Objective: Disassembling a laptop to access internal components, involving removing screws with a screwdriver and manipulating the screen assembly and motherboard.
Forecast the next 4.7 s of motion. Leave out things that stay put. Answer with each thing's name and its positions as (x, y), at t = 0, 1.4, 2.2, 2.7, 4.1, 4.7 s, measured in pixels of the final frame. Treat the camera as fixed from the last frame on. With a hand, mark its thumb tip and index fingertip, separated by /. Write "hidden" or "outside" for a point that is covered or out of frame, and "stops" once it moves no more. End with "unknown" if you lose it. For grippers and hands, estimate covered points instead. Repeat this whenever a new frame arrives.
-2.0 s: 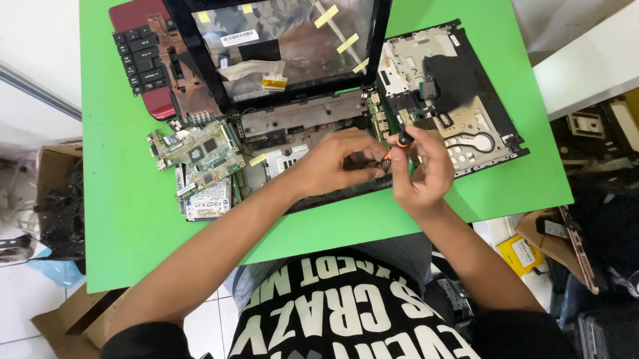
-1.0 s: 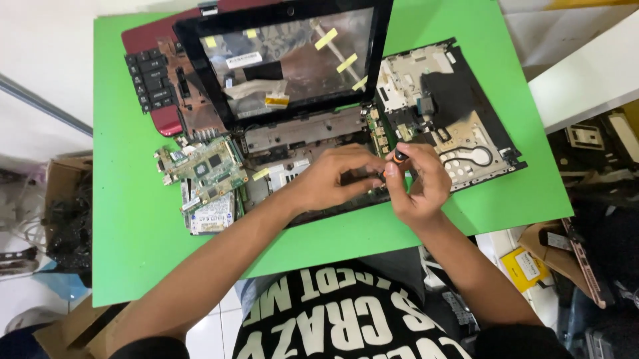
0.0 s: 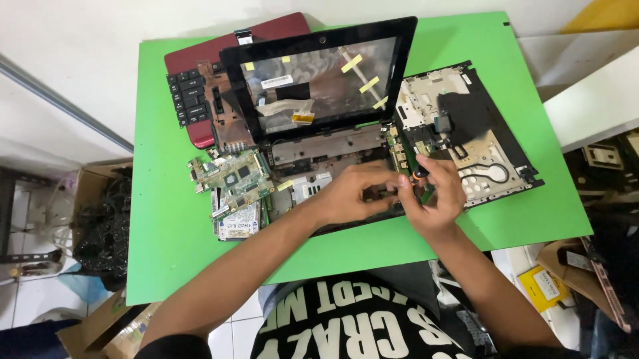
orange and black screwdriver: (416, 177) (412, 176) (414, 177) (417, 178) (413, 175) (429, 173)
left hand: (396, 200)/(407, 187) (397, 198)/(399, 180) (395, 191)/(408, 179) (400, 198)/(407, 186) (399, 200)/(404, 178) (394, 176)/(405, 169)
right hand: (405, 176)/(420, 159) (415, 180)/(419, 162) (407, 178)/(416, 166) (408, 176)/(419, 163) (411, 175)/(421, 157) (429, 169)/(456, 151)

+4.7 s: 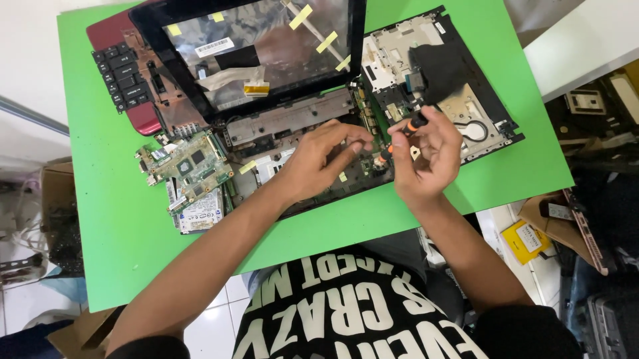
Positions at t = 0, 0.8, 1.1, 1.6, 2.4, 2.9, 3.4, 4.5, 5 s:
orange and black screwdriver: (400, 138) (420, 130) (423, 128) (419, 123) (415, 123) (469, 127) (455, 126) (417, 154) (464, 86)
narrow green port circuit board: (370, 128) (370, 128) (370, 128) (370, 128) (370, 128) (370, 128) (368, 129) (381, 113) (421, 81)
left hand: (363, 144)/(374, 135) (365, 166)/(372, 155) (364, 164)/(366, 155) (368, 157)/(371, 151) (369, 159)/(366, 147) (370, 184)/(369, 154) (366, 182)/(369, 156) (368, 175)/(363, 153) (316, 131)/(311, 95)
right hand: (400, 133)/(428, 109) (435, 124)/(468, 105) (435, 121)/(470, 104) (433, 113)/(463, 96) (431, 112)/(461, 94) (490, 105)/(507, 101) (468, 102)/(492, 93) (394, 134)/(395, 110) (433, 93)/(434, 73)

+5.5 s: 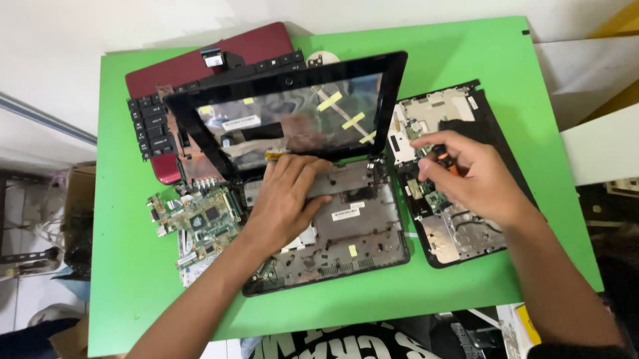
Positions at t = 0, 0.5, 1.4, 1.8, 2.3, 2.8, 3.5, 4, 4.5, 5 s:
orange and black screwdriver: (447, 164) (457, 193) (463, 185) (462, 186) (461, 189) (457, 187) stops
green laptop motherboard: (201, 221) (201, 221) (200, 233) (200, 235) (179, 234) (174, 239) stops
red Asus laptop with hinged screen: (307, 157) (311, 157) (313, 159) (313, 159) (313, 159) (313, 159) (313, 164) (329, 212) (326, 239) (330, 226)
left hand: (332, 197)/(327, 164) (331, 198)/(333, 170) (233, 260)/(233, 213) (227, 277)/(226, 208) (215, 270)/(201, 208) (230, 269)/(196, 218) (247, 127)/(251, 101) (266, 234)/(260, 242) (296, 316)/(291, 288) (303, 304)/(302, 269)
right hand: (423, 166)/(411, 148) (432, 160)/(421, 147) (443, 157)/(435, 143) (442, 157)/(435, 148) (438, 158)/(429, 151) (436, 160)/(425, 152) (431, 157)/(421, 155) (430, 156)/(420, 155) stops

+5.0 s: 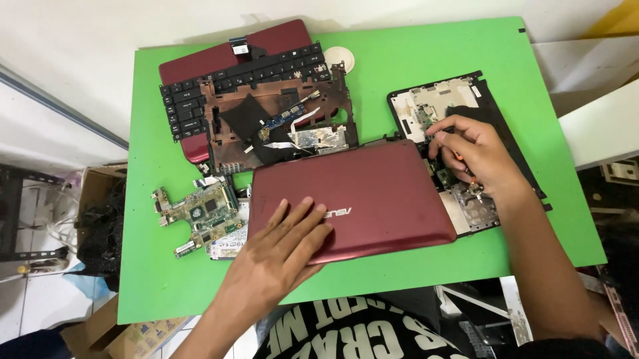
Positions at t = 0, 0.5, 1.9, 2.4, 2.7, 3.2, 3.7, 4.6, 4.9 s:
orange and black screwdriver: (462, 163) (456, 170) (441, 199) (440, 198) (440, 194) (401, 173) (260, 163) (270, 146) (268, 145)
red Asus laptop with hinged screen: (346, 203) (340, 180) (324, 139) (326, 144) (311, 145) (307, 146) (321, 140) (310, 137) (309, 138)
left hand: (328, 262)/(330, 225) (301, 230)/(301, 197) (295, 62)/(250, 79) (225, 140)/(222, 117) (218, 144)/(225, 129) (221, 149)/(220, 152) (229, 151)/(234, 156) (219, 130)/(229, 158) (221, 130)/(230, 157)
right hand: (439, 135)/(427, 137) (439, 142)/(416, 152) (416, 194)/(410, 170) (410, 190)/(409, 170) (414, 181)/(407, 162) (390, 145)/(374, 138) (250, 138)/(249, 141) (268, 145)/(270, 130) (267, 144)/(266, 128)

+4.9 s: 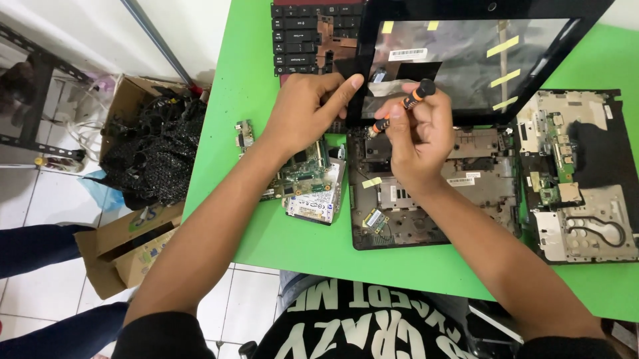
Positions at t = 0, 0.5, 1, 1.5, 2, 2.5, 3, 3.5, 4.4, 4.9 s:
orange and black screwdriver: (401, 110) (397, 106) (399, 107) (397, 108) (377, 114) (385, 100) (376, 106) (385, 106) (390, 117) (388, 115)
left hand: (357, 77)/(345, 110) (360, 85)/(345, 110) (358, 83)/(345, 110) (358, 82)/(345, 110) (356, 91)/(343, 99) (376, 106)/(394, 69) (388, 112)/(381, 100) (397, 105)/(423, 84) (401, 130)/(399, 109) (381, 124)/(401, 98)
right hand: (401, 108)/(407, 89) (391, 104)/(400, 84) (394, 104)/(403, 85) (390, 106)/(398, 88) (369, 115)/(370, 102) (386, 107)/(381, 94) (369, 120)/(365, 114) (382, 120)/(370, 117) (397, 124)/(405, 104) (395, 125)/(403, 95)

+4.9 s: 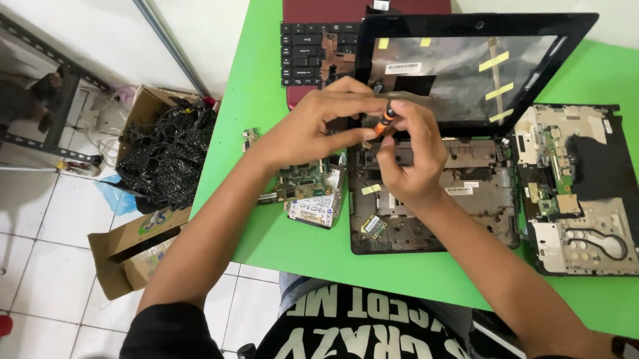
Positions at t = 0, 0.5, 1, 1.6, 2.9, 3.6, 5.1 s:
left hand: (375, 130)/(393, 106) (381, 138)/(379, 126) (376, 141)/(378, 125) (378, 140)/(376, 124) (376, 138)/(396, 121) (374, 146)/(387, 134) (376, 139)/(377, 123)
right hand: (390, 132)/(396, 104) (386, 135)/(378, 112) (389, 135)/(380, 108) (388, 134)/(381, 107) (394, 130)/(389, 101) (387, 132)/(378, 111) (374, 121)/(383, 108)

